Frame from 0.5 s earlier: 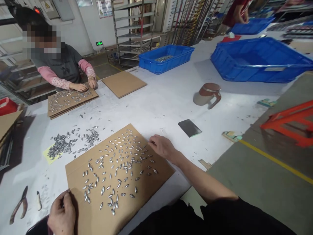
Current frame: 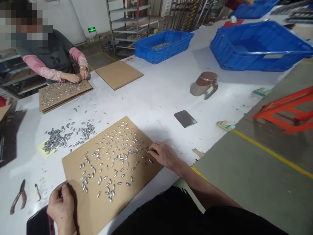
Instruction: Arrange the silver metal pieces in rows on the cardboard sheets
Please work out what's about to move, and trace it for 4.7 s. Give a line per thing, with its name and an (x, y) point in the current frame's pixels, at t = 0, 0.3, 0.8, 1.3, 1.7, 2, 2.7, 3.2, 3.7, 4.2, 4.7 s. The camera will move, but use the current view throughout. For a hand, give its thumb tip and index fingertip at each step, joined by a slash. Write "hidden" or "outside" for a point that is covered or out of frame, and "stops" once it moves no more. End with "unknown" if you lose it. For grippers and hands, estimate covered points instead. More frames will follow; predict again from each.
silver metal piece: hidden hidden hidden hidden (127, 159) (151, 151) hidden hidden hidden hidden hidden
silver metal piece: hidden hidden hidden hidden hidden hidden hidden (136, 155) (145, 155) hidden hidden
right hand: (150, 150)/(150, 152) (152, 153)/(152, 156) (156, 153)/(155, 155) (134, 157)/(135, 160) (130, 159)/(131, 161) (152, 151)/(151, 154) (140, 154)/(140, 156) (137, 154)/(137, 157) (147, 154)/(147, 156) (135, 153)/(136, 154) (136, 156)/(138, 157)

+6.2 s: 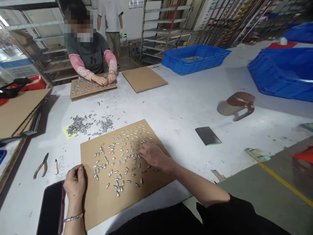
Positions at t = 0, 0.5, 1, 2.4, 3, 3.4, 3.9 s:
silver metal piece: (140, 153) (161, 149) (167, 161) hidden hidden hidden hidden
silver metal piece: hidden hidden hidden (138, 152) (163, 170) hidden hidden
right hand: (142, 153)/(144, 156) (162, 151)/(161, 152) (170, 162)/(166, 163) (139, 155)/(141, 157) (166, 171)/(166, 173) (161, 165)/(162, 168) (138, 153)/(138, 157)

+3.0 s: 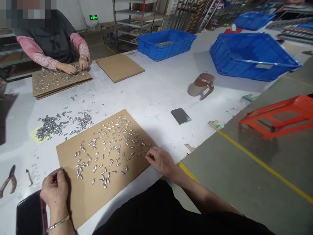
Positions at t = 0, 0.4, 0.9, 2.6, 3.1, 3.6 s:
right hand: (148, 156)/(148, 158) (143, 152)/(144, 154) (121, 146)/(122, 149) (125, 139)/(125, 141) (124, 145)/(127, 147) (116, 143)/(118, 145)

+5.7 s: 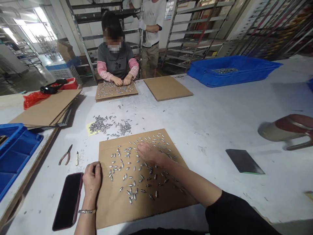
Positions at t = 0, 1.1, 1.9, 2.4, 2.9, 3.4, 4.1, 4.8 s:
right hand: (139, 150)/(139, 153) (143, 155)/(145, 157) (149, 151)/(151, 156) (143, 162)/(142, 166) (144, 157)/(144, 162) (142, 167)/(143, 170) (138, 159)/(140, 161) (131, 148)/(131, 148)

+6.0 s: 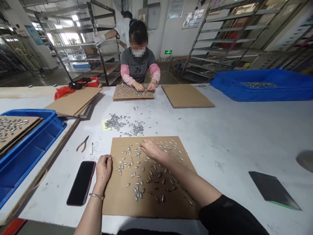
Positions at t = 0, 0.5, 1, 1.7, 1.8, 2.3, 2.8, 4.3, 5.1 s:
left hand: (110, 158)/(111, 158) (110, 158)/(111, 158) (110, 158)/(112, 158) (110, 158)/(112, 158) (110, 158)/(112, 158) (110, 158)/(111, 158) (110, 158)/(112, 159) (116, 156)/(119, 155) (120, 150)/(122, 151)
right hand: (142, 147)/(143, 150) (139, 147)/(139, 150) (141, 150)/(141, 152) (141, 152)/(142, 154) (143, 151)/(144, 154) (141, 154)/(140, 154) (144, 154)/(143, 158) (130, 148)/(129, 150) (128, 149)/(130, 151)

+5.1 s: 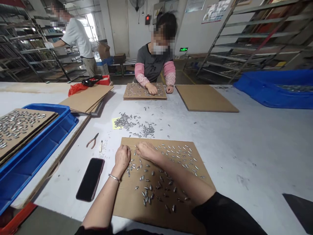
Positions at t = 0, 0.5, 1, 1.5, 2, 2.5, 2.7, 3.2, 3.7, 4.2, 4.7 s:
left hand: (128, 149)/(130, 151) (135, 154)/(135, 156) (130, 153)/(132, 154) (128, 163)/(129, 165) (129, 161)/(130, 163) (127, 167)/(127, 170) (127, 165)/(128, 167) (128, 158)/(125, 162) (128, 159)/(126, 163) (127, 164)/(126, 167) (126, 166)/(128, 168)
right hand: (137, 149)/(138, 152) (139, 154)/(140, 155) (141, 154)/(143, 156) (134, 159)/(135, 160) (137, 158)/(137, 159) (143, 159)/(143, 162) (145, 164)/(144, 166) (144, 163)/(145, 165) (141, 168)/(141, 169) (146, 176)/(146, 177) (144, 174)/(144, 174)

